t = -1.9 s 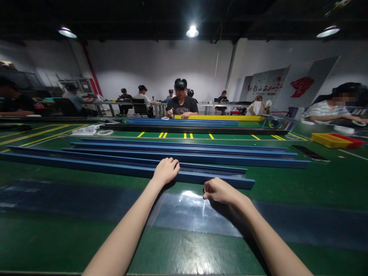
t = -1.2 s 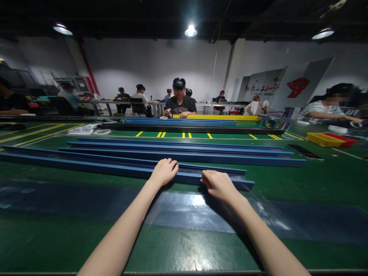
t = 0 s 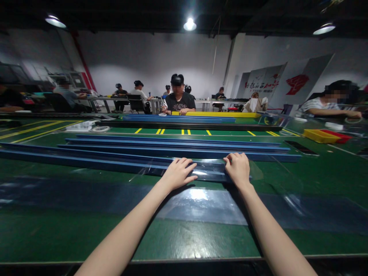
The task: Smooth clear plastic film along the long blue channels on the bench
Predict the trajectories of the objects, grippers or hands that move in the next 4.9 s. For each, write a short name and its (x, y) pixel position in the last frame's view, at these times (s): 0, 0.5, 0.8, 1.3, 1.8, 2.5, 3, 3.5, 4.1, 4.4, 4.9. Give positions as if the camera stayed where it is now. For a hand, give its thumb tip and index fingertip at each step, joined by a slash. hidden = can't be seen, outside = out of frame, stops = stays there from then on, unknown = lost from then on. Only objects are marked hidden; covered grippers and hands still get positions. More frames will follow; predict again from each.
clear plastic film strip: (212, 167) (208, 162) (203, 163) (201, 162) (197, 164) (193, 165) (189, 167) (185, 167) (182, 166) stops
left hand: (197, 177)/(197, 166) (188, 166)/(184, 159) (188, 166)/(184, 159) (183, 162)/(179, 158) (185, 164)/(184, 159) (170, 165)/(179, 159) (188, 165)/(186, 162) (179, 165)/(186, 159) (175, 161)/(180, 158) (187, 166)/(185, 161) (175, 165)/(181, 155)
right hand: (225, 158)/(226, 161) (227, 159)/(227, 159) (205, 167)/(207, 166) (222, 158)/(225, 167) (209, 165)/(213, 167) (221, 158)/(224, 167) (202, 167)/(203, 168) (212, 162)/(212, 166) (212, 163)/(215, 169) (204, 168)/(205, 167) (209, 163)/(210, 166)

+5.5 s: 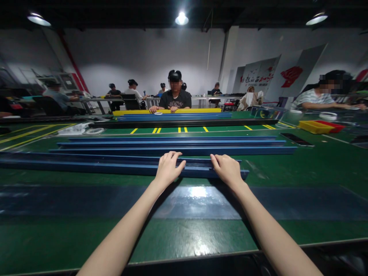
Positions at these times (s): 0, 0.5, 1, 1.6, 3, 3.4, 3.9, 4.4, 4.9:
clear plastic film strip: (175, 165) (173, 165) (172, 165) (170, 165) (167, 166) (167, 166) (164, 166) (163, 166) (161, 165)
left hand: (183, 161)/(182, 155) (174, 164)/(181, 155) (173, 163)/(181, 157) (177, 164)/(181, 157) (176, 165)/(183, 160) (176, 165)/(182, 161) (174, 164)/(181, 160) (177, 161)/(179, 159) (180, 163)/(177, 158)
right hand: (212, 156)/(216, 165) (212, 156)/(214, 164) (214, 156)/(216, 164) (208, 160)/(208, 165) (209, 164)/(209, 161) stops

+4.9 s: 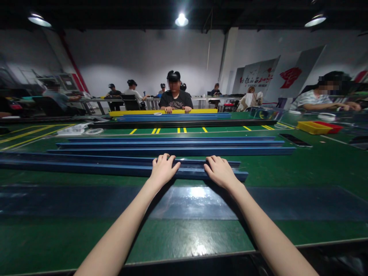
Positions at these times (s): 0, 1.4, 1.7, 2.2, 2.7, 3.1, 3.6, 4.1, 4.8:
left hand: (179, 163)/(176, 159) (209, 170)/(211, 169) (223, 180)/(226, 170) (217, 177)/(226, 172) (215, 178)/(219, 170) (214, 176)/(219, 170) (215, 178)/(219, 170) (216, 179)/(218, 170) (215, 179)/(214, 175)
right hand: (206, 164)/(206, 162) (241, 157)/(237, 158) (241, 159)/(234, 162) (240, 162)/(235, 165) (243, 168)/(242, 171) (241, 170)/(240, 171) (242, 161)/(243, 167) (240, 164)/(242, 169) (241, 167)/(242, 171)

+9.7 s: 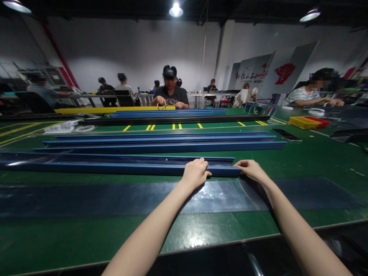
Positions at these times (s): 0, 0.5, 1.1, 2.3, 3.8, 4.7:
clear plastic film strip: (146, 163) (146, 163) (146, 163) (146, 163) (147, 163) (154, 163)
left hand: (210, 173)/(206, 169) (210, 174)/(207, 170) (210, 174)/(207, 169) (210, 174)/(207, 169) (189, 174)/(183, 168) (187, 173)/(183, 168)
right hand: (236, 167)/(234, 170) (236, 167)/(234, 169) (236, 167)/(234, 169) (231, 160)/(239, 170) (205, 159)/(210, 166) (221, 158)/(224, 166)

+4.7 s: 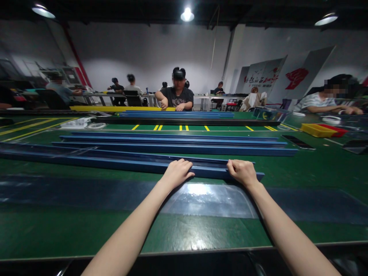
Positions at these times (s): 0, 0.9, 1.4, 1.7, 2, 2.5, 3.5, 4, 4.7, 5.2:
long blue channel: (133, 163) (135, 163) (135, 162) (136, 162) (135, 162) (136, 162) (143, 163) (154, 164) stops
clear plastic film strip: (162, 163) (162, 162) (163, 162) (162, 162) (161, 162) (163, 163) (169, 162) (183, 163) stops
right hand: (229, 162)/(231, 170) (229, 161)/(231, 170) (229, 161)/(231, 169) (229, 161)/(230, 169) (227, 162)/(230, 169) (210, 163)/(216, 167) (218, 160)/(221, 168) (230, 158)/(234, 168) (215, 159)/(217, 166) (223, 160)/(225, 168)

